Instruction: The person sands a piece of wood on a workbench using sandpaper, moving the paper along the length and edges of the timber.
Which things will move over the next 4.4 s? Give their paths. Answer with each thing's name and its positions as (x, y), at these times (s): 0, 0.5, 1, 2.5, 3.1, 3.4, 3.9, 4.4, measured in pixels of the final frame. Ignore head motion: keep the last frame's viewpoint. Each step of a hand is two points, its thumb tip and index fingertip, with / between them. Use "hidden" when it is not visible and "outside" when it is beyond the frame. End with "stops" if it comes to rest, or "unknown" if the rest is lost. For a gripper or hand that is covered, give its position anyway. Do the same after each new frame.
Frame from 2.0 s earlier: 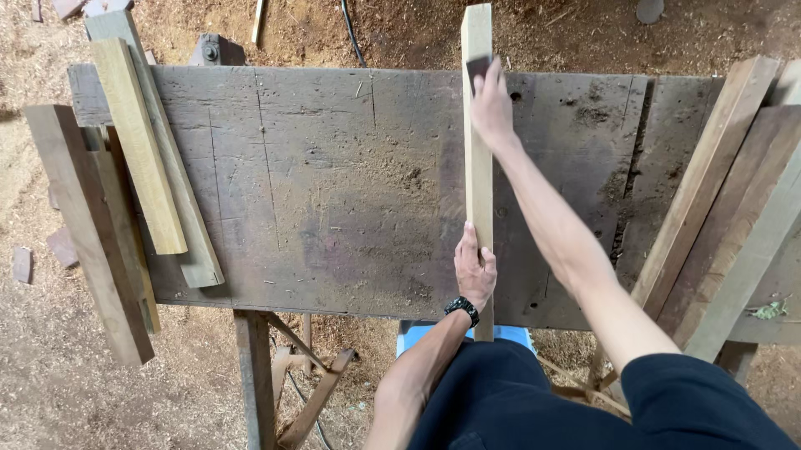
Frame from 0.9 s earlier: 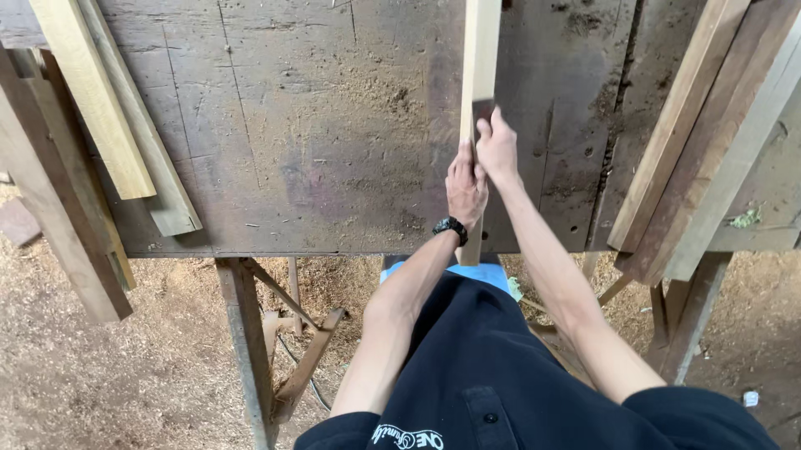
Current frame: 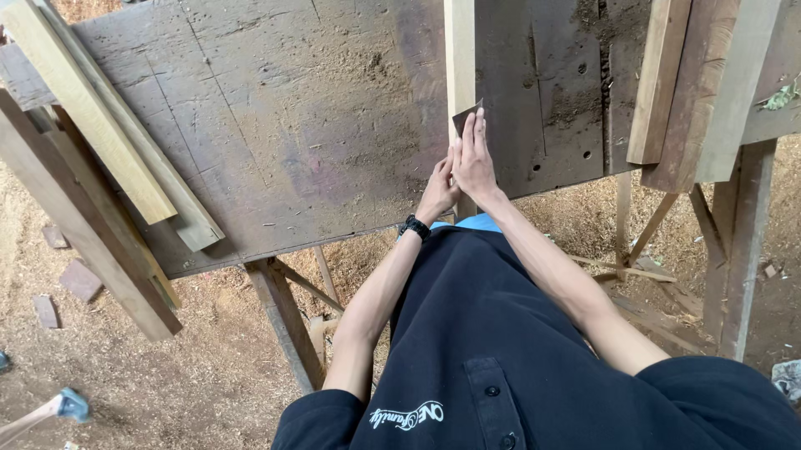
dark brown sandpaper sheet: (468, 122) (464, 107) (463, 66) (469, 155) (462, 153) (460, 141) (439, 26) (458, 144)
left hand: (459, 179)/(452, 146) (463, 174)/(462, 151) (470, 173)/(455, 148) (459, 160)/(447, 148) (447, 156)/(444, 160) (445, 142)/(442, 147) (422, 30)/(417, 36) (443, 146)/(440, 150)
right hand: (456, 142)/(475, 114) (455, 126)/(470, 97) (453, 79)/(466, 54) (480, 187)/(460, 180) (477, 146)/(488, 149) (473, 131)/(485, 134) (455, 14)/(468, 19) (471, 136)/(484, 138)

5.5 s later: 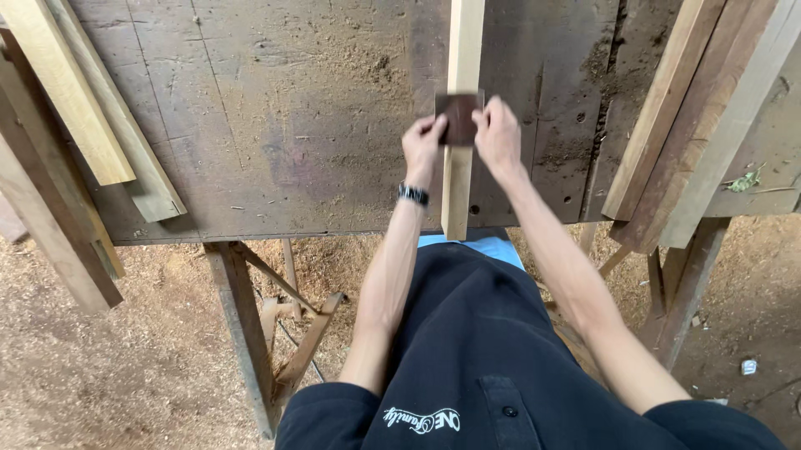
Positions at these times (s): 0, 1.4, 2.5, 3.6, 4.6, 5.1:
dark brown sandpaper sheet: (459, 119) (469, 101) (474, 40) (481, 96) (458, 98) (454, 183)
left hand: (442, 120)/(440, 118) (450, 101)/(444, 105) (452, 24)/(442, 30) (464, 96)/(454, 99) (442, 97)/(438, 97) (440, 174)/(438, 174)
right hand: (477, 112)/(490, 118) (483, 97)/(497, 103) unknown

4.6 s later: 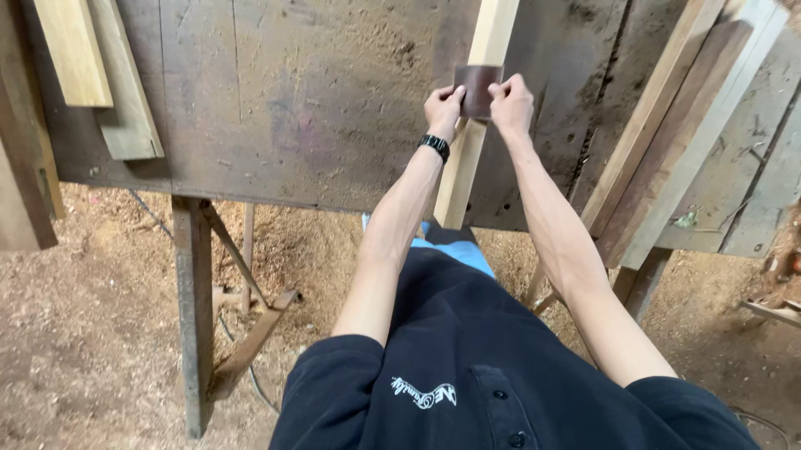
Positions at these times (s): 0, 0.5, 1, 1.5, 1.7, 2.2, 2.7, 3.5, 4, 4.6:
dark brown sandpaper sheet: (477, 91) (460, 172) (482, 79) (487, 78) (489, 78) (484, 85) (492, 78) (491, 70) (492, 71) (498, 54)
long pale square timber: (484, 70) (484, 70) (484, 70) (484, 70) (484, 70) (490, 60) (494, 61) (495, 54) (494, 56) (494, 62)
left hand: (462, 88)/(456, 89) (446, 163)/(442, 164) (465, 83)/(453, 70) (497, 82)/(466, 62) (494, 81)/(469, 60) (487, 87)/(466, 70) (493, 76)/(474, 56) (492, 72)/(472, 50) (494, 67)/(480, 53) (497, 49)/(488, 37)
right hand: (492, 89)/(503, 96) (474, 167)/(485, 173) (497, 79)/(509, 86) (505, 88)/(497, 101) (504, 121)/(484, 121) (469, 140)/(477, 133) (471, 139)/(478, 139) (475, 139)/(480, 139) (488, 131)/(478, 141) (488, 134)/(480, 140)

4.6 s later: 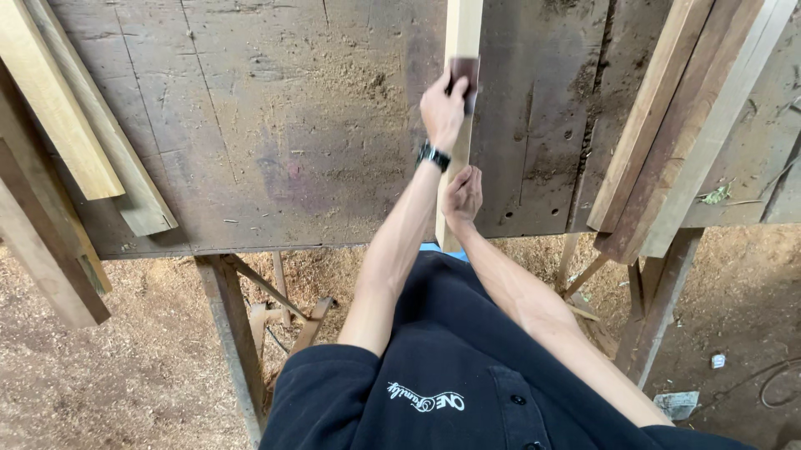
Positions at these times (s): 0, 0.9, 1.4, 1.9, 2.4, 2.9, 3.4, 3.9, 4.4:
dark brown sandpaper sheet: (464, 82) (458, 131) (460, 93) (462, 33) (458, 94) (456, 123) (464, 9) (460, 3) (462, 17)
left hand: (462, 79)/(452, 65) (458, 122)/(446, 108) (459, 91)/(448, 77) (459, 28)/(445, 16) (454, 90)/(444, 75) (456, 118)/(443, 105) outside outside unknown

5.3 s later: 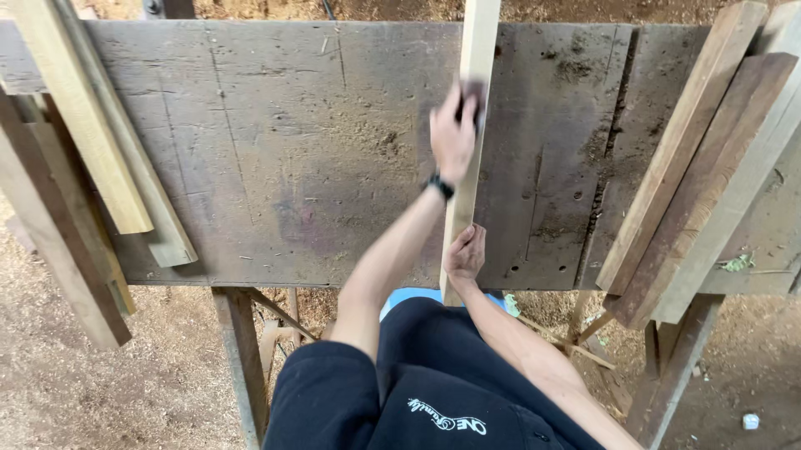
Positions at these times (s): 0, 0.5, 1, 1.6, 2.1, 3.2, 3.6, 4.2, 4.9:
dark brown sandpaper sheet: (472, 103) outside (457, 162) (473, 94) (461, 74) (474, 227) (468, 236) (468, 229) (467, 176)
long pale square timber: (468, 143) (470, 138) (462, 133) (468, 144) (466, 145) (474, 163) stops
left hand: (470, 99)/(456, 78) outside (461, 157)/(445, 136) (471, 98)/(457, 76) (459, 79)/(461, 75) (466, 236)/(461, 215) (453, 236)/(447, 212) (452, 249)/(438, 234) (473, 270)/(455, 232)
right hand: (469, 227)/(465, 225) (468, 229)/(467, 227) (465, 223)/(461, 221) (469, 223)/(466, 222) (468, 221)/(464, 219) (489, 240)/(494, 231) (488, 258)/(478, 254) (485, 248)/(457, 237) (479, 188)/(457, 188)

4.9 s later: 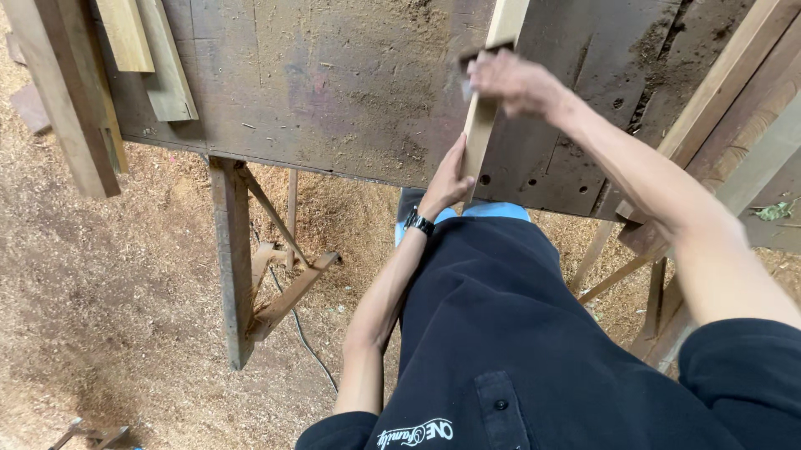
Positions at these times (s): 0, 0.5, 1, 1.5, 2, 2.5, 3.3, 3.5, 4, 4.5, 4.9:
dark brown sandpaper sheet: (484, 67) (474, 52) (477, 44) (479, 53) (469, 39) outside (453, 96) outside (459, 24) (449, 54) outside
long pale square timber: (496, 60) (490, 48) (495, 38) (496, 35) (493, 27) (478, 30) (481, 9) (482, 11) (476, 16) (473, 14) (476, 8)
left hand: (473, 177)/(461, 131) (471, 159)/(459, 131) (474, 157)/(459, 132) (476, 153)/(461, 128) (466, 145)/(452, 124) (463, 137)/(447, 119) (474, 137)/(445, 114) stops
right hand: (495, 85)/(472, 78) (481, 79)/(454, 76) (479, 66)/(463, 56) (493, 56)/(476, 51) (463, 70)/(457, 56) (466, 44)/(456, 34) (469, 97)/(451, 94) (481, 14)/(470, 8) (472, 49)/(445, 50) (470, 69)/(445, 69) (478, 26)/(458, 30)

